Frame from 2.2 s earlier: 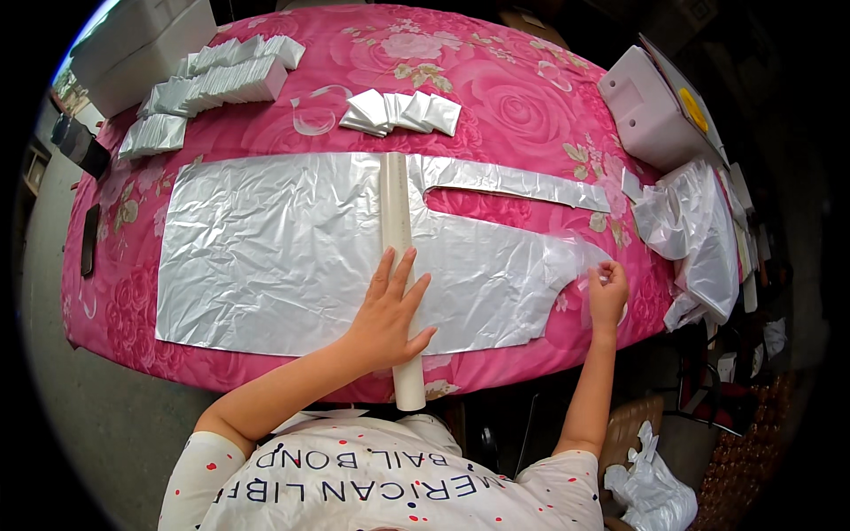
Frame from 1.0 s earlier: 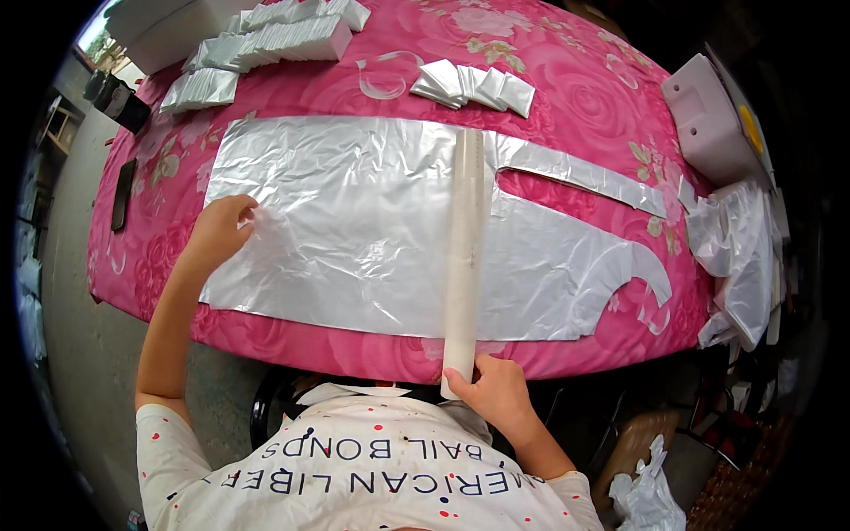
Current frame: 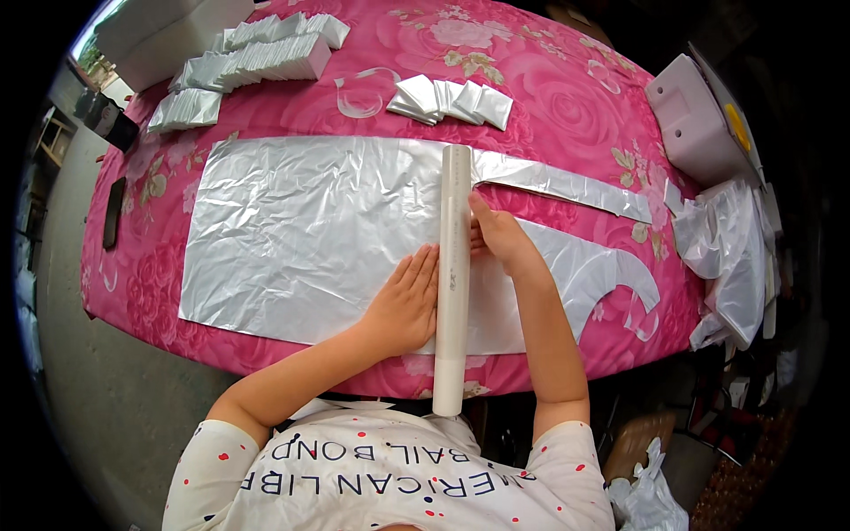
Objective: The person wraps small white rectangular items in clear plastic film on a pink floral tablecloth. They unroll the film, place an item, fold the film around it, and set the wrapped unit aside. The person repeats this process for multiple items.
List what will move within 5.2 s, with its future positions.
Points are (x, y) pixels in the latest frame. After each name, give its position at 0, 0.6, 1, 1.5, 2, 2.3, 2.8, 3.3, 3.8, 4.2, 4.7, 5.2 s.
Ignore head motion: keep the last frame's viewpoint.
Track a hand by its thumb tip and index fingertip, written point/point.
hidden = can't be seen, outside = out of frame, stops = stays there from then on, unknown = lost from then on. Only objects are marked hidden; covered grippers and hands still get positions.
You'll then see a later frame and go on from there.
cream plastic tube: (453, 276) (453, 276) (453, 276) (454, 275) (414, 271) (286, 262) (219, 252) (242, 247) (296, 244) (318, 254) (337, 285) (332, 330)
thin white plastic apron: (372, 246) (367, 245) (344, 233) (341, 244) (322, 243) (246, 242) (217, 237) (239, 227) (292, 221) (315, 226) (346, 255) (336, 309)
left hand: (440, 304)/(441, 259) (437, 307)/(441, 263) (447, 308)/(445, 260) (421, 166)/(435, 164) (341, 154)/(364, 153) (194, 253)/(216, 234) (231, 347)/(193, 318) (226, 362)/(256, 338) (279, 374)/(324, 341) (284, 375)/(344, 343) (303, 341)/(326, 344) (306, 410)/(307, 391)
right hand: (474, 195)/(460, 230) (559, 117)/(534, 95) (268, 241)/(272, 209) (471, 278)/(475, 237) (387, 306)/(378, 251) (275, 351)/(244, 300) (200, 277)/(191, 245) (218, 218)/(240, 198) (268, 211)/(285, 185) (293, 227)/(309, 193) (333, 227)/(350, 208) (401, 208)/(401, 209)

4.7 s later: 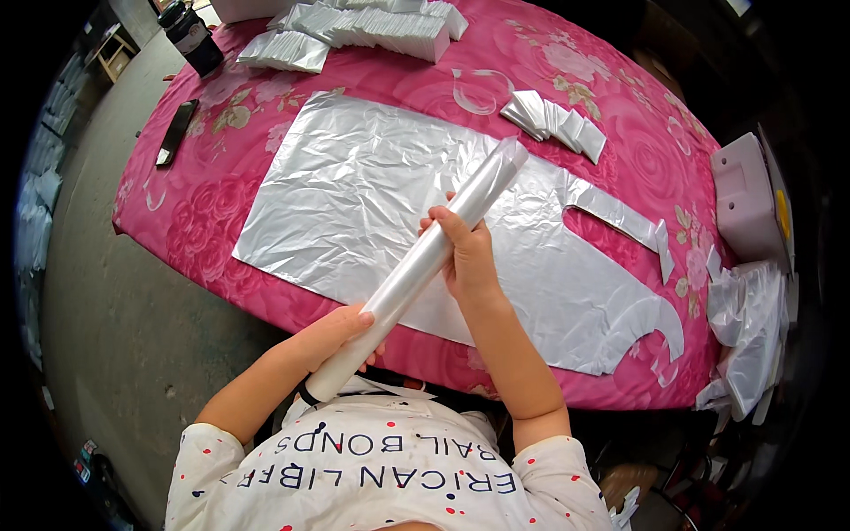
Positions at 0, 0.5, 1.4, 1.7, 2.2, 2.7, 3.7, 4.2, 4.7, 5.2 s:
cream plastic tube: (418, 265) (391, 308) (397, 318) (376, 339) (415, 325) (468, 269) (533, 251) (500, 200) (506, 192) (506, 192)
thin white plastic apron: (441, 239) (412, 289) (419, 298) (496, 253) (487, 254) (486, 237) (468, 271) (469, 281) (467, 289) (461, 307)
left hand: (376, 312)/(389, 321) (347, 382)/(350, 363) (340, 387)/(350, 367) (301, 401)/(319, 385) (354, 338)/(376, 308) (430, 359)/(458, 304) (426, 376)/(461, 319) (425, 390)/(466, 354) (423, 380)/(451, 369) (432, 332)/(463, 303)
right hand: (440, 209)/(450, 195) (499, 209)/(494, 210) (507, 220)/(505, 229) (580, 198)/(576, 204) (556, 183)/(552, 188) (535, 172)/(532, 177) (537, 275)/(548, 240) (495, 216)/(495, 180) (479, 325)/(458, 303) (482, 323)/(475, 301)

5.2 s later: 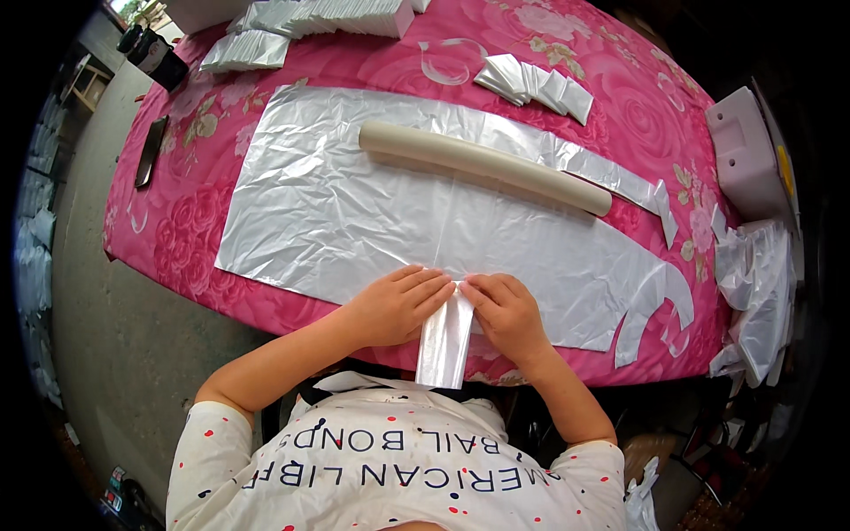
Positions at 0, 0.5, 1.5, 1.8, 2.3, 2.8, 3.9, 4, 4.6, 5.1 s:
thin white plastic apron: (452, 292) (472, 226) (473, 226) (474, 227) (455, 273) (452, 265) (449, 274) (450, 274) (453, 275) (455, 287)
left hand: (426, 320)/(454, 288) (442, 270)/(445, 225) (441, 271)/(463, 240) (445, 274)/(460, 249) (425, 316)/(449, 288) (418, 293)/(451, 267) (420, 306)/(437, 277) (417, 316)/(431, 293) (422, 331)/(426, 317) (423, 307)/(442, 285)
right hand: (476, 306)/(466, 284) (483, 255)/(482, 265) (500, 248)/(477, 222) (498, 250)/(477, 226) (473, 297)/(460, 279) (479, 279)/(464, 262) (454, 326)/(446, 291) (463, 317)/(453, 287) (475, 303)/(459, 283) (478, 303)/(469, 285)

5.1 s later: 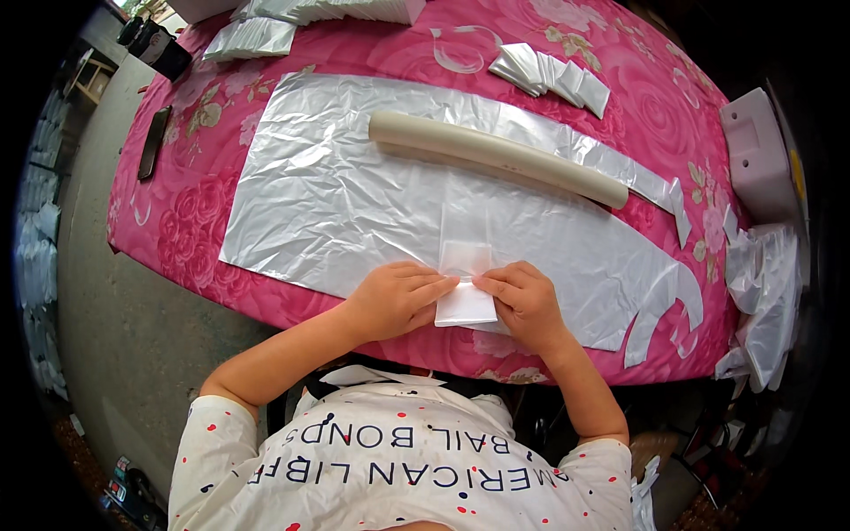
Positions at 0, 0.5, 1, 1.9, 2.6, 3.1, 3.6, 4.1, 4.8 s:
thin white plastic apron: (466, 281) (464, 242) (469, 241) (472, 232) (508, 166) (531, 122) (596, 100) hidden hidden
bunch of folded white plastic packets: (550, 77) (550, 77) (550, 77) (550, 77) (550, 77) (550, 77) (550, 77) (513, 71) (496, 125)
left hand: (433, 302)/(453, 280) (440, 254)/(424, 205) (488, 286)/(468, 212) (405, 294)/(395, 226) (341, 365)/(348, 365) (355, 341)/(358, 332) (422, 113)/(432, 114) (503, 45)/(500, 59) (505, 161)/(473, 84)
right hand: (490, 298)/(481, 281) (482, 245)/(490, 264) (484, 241)/(491, 264) (429, 233)/(451, 181) (314, 368)/(305, 319) (553, 140)/(549, 140) (594, 97)/(616, 113) (526, 69)/(550, 80) (491, 156)/(521, 95)

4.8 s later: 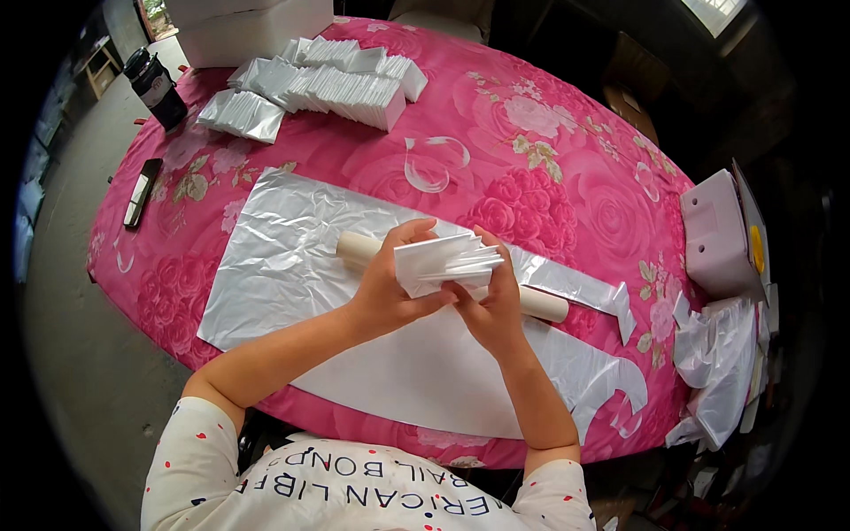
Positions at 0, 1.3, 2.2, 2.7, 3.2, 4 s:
bunch of folded white plastic packets: (448, 264) (420, 326) (405, 341) (426, 349) (433, 348) (457, 93)
left hand: (453, 294)/(434, 220) (406, 343)/(408, 325) (399, 377)/(394, 305) (411, 378)/(415, 330) (424, 392)/(431, 339) (320, 342)/(311, 302)
right hand: (442, 286)/(476, 229) (410, 354)/(416, 324) (424, 348)/(424, 305) (436, 353)/(443, 355) (438, 349)/(451, 355) (459, 80)/(474, 83)

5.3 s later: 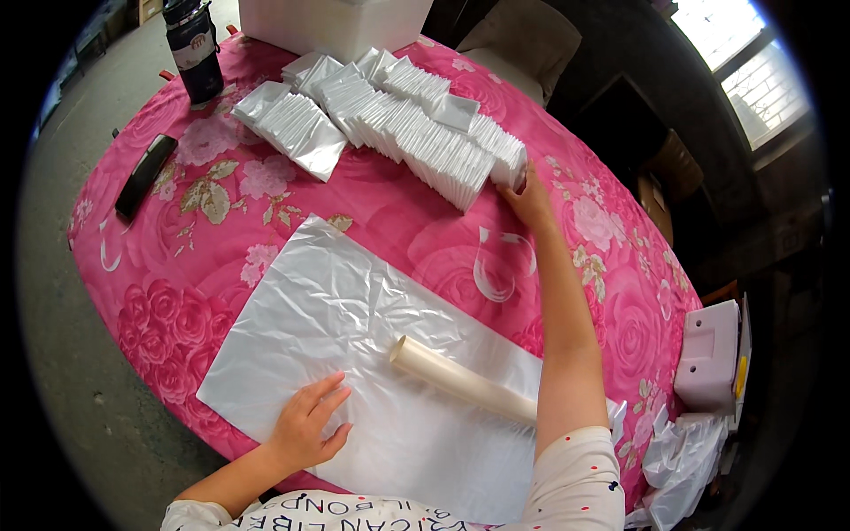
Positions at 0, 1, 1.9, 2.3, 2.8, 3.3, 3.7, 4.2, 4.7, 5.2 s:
cream plastic tube: (481, 390) (504, 427) (490, 446) (483, 455) stops
thin white plastic apron: (405, 396) (405, 396) (405, 396) (438, 400) (443, 406) (438, 401) (441, 405) (433, 398) (435, 407) (424, 391)
left hand: (344, 426)/(347, 391) (418, 482)/(444, 453) unknown
right hand: (495, 188)/(527, 163) (489, 488)/(514, 468) (560, 474)/(591, 460) (561, 485)/(588, 475) (580, 474)/(607, 462) (591, 472)/(598, 471) (569, 480)/(574, 470) (569, 461)/(582, 450) (597, 491)/(602, 488) (506, 505)/(517, 492)

